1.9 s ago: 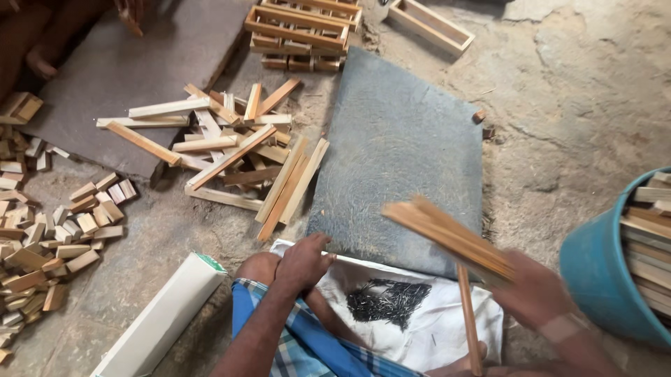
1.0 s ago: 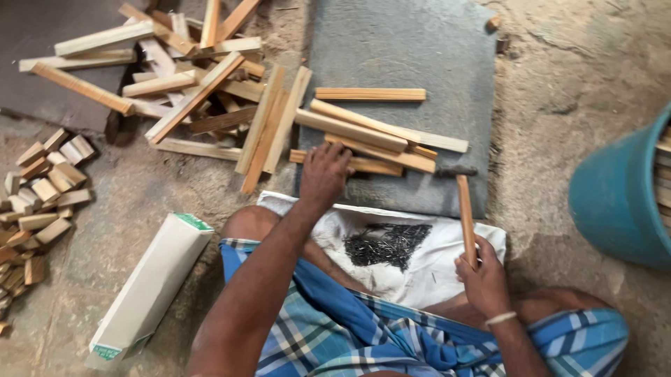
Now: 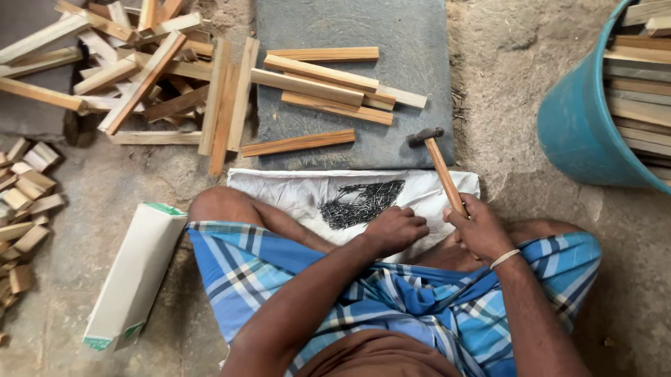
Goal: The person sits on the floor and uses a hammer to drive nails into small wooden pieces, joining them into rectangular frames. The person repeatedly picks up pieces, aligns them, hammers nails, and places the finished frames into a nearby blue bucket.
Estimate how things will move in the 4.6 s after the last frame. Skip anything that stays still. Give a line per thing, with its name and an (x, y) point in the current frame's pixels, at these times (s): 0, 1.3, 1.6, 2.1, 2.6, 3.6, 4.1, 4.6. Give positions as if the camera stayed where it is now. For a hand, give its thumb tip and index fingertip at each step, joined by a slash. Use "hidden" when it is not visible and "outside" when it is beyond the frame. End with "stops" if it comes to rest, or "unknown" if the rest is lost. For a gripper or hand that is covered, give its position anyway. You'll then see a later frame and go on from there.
hammer with wooden handle: (446, 180) (390, 186) (391, 181) (377, 168) (375, 164) (424, 214) (424, 214) (388, 193)
orange-brown wooden strip: (298, 142) (282, 149) (280, 148) (280, 149) (284, 147) (300, 163) (295, 157) (295, 157)
left hand: (416, 241)/(419, 238) (327, 143)/(331, 134) (339, 146)/(335, 134) (336, 144)/(333, 129) (338, 150)/(330, 128) (278, 160)/(259, 142) (356, 220)/(359, 214) (356, 212)/(354, 205)
right hand: (448, 216)/(449, 207) (392, 214)/(387, 208) (392, 206)/(392, 216) (389, 202)/(401, 194) (393, 197)/(404, 190) (619, 295)/(631, 291) (470, 261)/(487, 240) (385, 217)/(385, 216)

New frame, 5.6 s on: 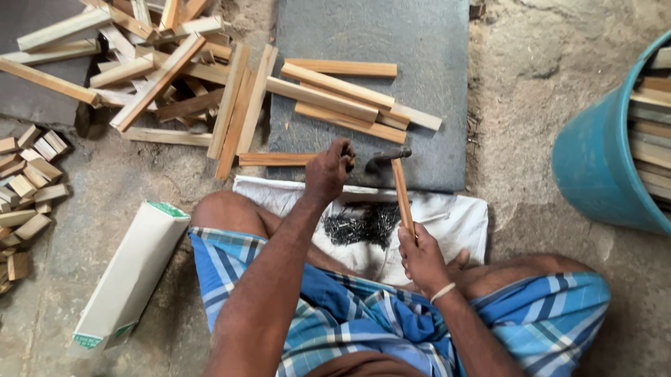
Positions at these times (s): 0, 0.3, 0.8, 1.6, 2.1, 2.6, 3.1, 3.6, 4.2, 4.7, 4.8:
hammer with wooden handle: (405, 204) (397, 190) (441, 208) (431, 209) (428, 206) (423, 203) (411, 211) (413, 211) (412, 208) (407, 206) (407, 204)
orange-brown wooden strip: (295, 159) (291, 155) (296, 159) (205, 106) stops
pale wooden strip: (322, 99) (322, 99) (322, 99) (325, 97) (321, 112) (310, 156) (310, 156) (310, 156) (307, 155) (300, 154) (298, 153)
left hand: (348, 154)/(348, 141) (347, 154)/(345, 142) (337, 152)/(337, 126) (298, 111)/(315, 87) (323, 121)/(331, 111) (332, 165)/(335, 148) (364, 232)/(369, 228) (372, 210)/(368, 210) (347, 154)/(351, 153) (357, 155)/(358, 139) (362, 154)/(359, 138)
right hand: (399, 227)/(395, 228) (399, 224)/(412, 210) (416, 232)/(423, 218) (423, 235)/(423, 246) (420, 233)/(420, 245) (416, 229)/(416, 241) (407, 234)/(406, 245) (403, 233)/(404, 240) (403, 233)/(401, 239) stops

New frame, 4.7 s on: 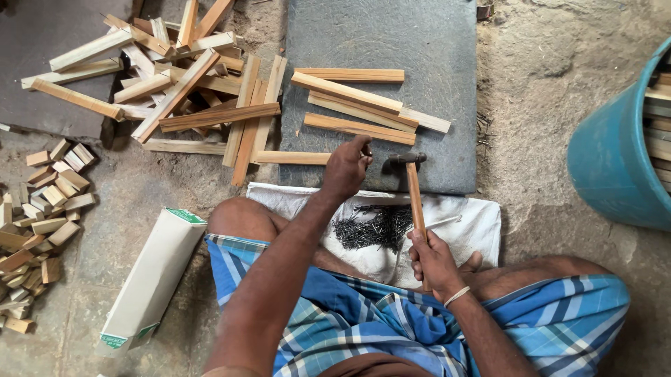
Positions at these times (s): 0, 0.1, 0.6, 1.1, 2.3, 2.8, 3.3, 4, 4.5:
hammer with wooden handle: (416, 207) (416, 206) (406, 193) (409, 189) (417, 210) (415, 206) (416, 208) (413, 194) (419, 188)
left hand: (367, 158)/(367, 143) (371, 158)/(368, 142) (371, 157)/(369, 143) (359, 160)/(357, 129) (383, 239)/(389, 233) (345, 161)/(349, 159) (361, 164)/(361, 150) (361, 162)/(360, 144) (358, 171)/(362, 142)
right hand: (416, 232)/(407, 239) (415, 231)/(409, 241) (415, 227)/(427, 222) (421, 227)/(433, 226) (415, 234)/(416, 246) (415, 232)/(416, 244) (415, 232)/(411, 240) (421, 231)/(430, 227) (426, 229)/(437, 225)

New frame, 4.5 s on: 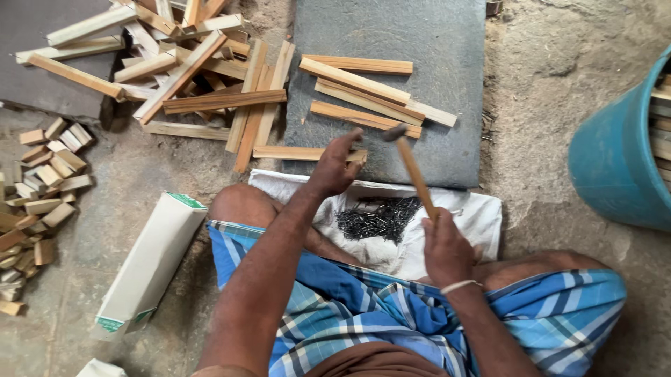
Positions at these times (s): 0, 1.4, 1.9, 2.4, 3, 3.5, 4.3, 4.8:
hammer with wooden handle: (417, 180) (451, 208) (410, 211) (405, 209) (425, 201) (401, 187) (418, 185) (434, 205)
pale wooden strip: (309, 154) (136, 81) stops
orange grained wooden strip: (366, 119) (340, 155) (314, 169) (314, 169) (304, 161) (301, 158) (296, 163) (326, 167)
left hand: (356, 162)/(361, 133) (327, 153)/(328, 157) (390, 232)/(393, 229) (374, 206)/(383, 199) (353, 159)/(357, 144) (359, 160)/(356, 142) (349, 162)/(358, 148) (293, 149)/(262, 137)
right hand: (424, 220)/(434, 217) (435, 229)/(434, 236) (407, 236)/(407, 242) (404, 235)/(404, 239) (418, 223)/(415, 230) (407, 222)/(419, 210) (421, 225)/(425, 225) (428, 230)/(429, 242)

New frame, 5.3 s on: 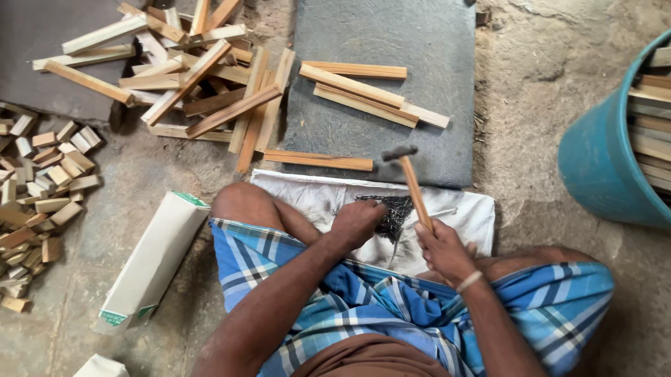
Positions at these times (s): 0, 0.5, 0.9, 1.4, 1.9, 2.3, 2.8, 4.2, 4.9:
hammer with wooden handle: (417, 199) (411, 200) (419, 200) (414, 196) (405, 182) (442, 176) (424, 171) (439, 206) (435, 210)
orange grained wooden strip: (318, 160) (318, 160) (318, 160) (307, 156) (303, 154) (304, 151) (305, 157) (180, 48) (180, 48)
yellow and orange wooden strip: (366, 106) (366, 106) (366, 106) (366, 106) (366, 106) (366, 106) (366, 106) (368, 115) (333, 165)
left hand: (372, 222)/(375, 217) (368, 209)/(366, 204) (361, 183)/(362, 178) (348, 155)/(353, 146) (358, 156)/(356, 143) (357, 162)/(354, 134) (357, 166)/(351, 132) (365, 131)/(363, 121) (374, 214)/(380, 208)
right hand: (416, 227)/(420, 238) (412, 225)/(414, 234) (414, 227)/(415, 235) (410, 224)/(412, 234) (408, 218)/(420, 210) (432, 218)/(444, 204) (426, 211)/(439, 202) (425, 229)/(423, 233) (427, 225)/(425, 234)

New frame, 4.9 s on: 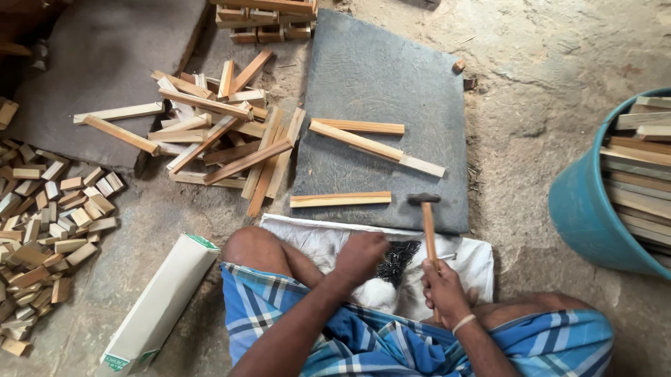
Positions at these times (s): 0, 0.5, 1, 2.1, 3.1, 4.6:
hammer with wooden handle: (431, 246) (419, 243) (420, 247) (446, 233) (425, 232) (416, 238)
yellow and orange wooden strip: (341, 199) (341, 199) (328, 198) (322, 188) (339, 192) (319, 198)
left hand: (373, 250)/(378, 244) (378, 263)/(382, 259) (350, 203)/(354, 199) (361, 192)/(360, 167) (317, 203)/(312, 193) (367, 192)/(367, 181)
right hand: (424, 261)/(422, 270) (413, 262)/(412, 271) (418, 263)/(411, 265) (428, 262)/(437, 249) (419, 256)/(420, 266) (410, 259)/(410, 268)

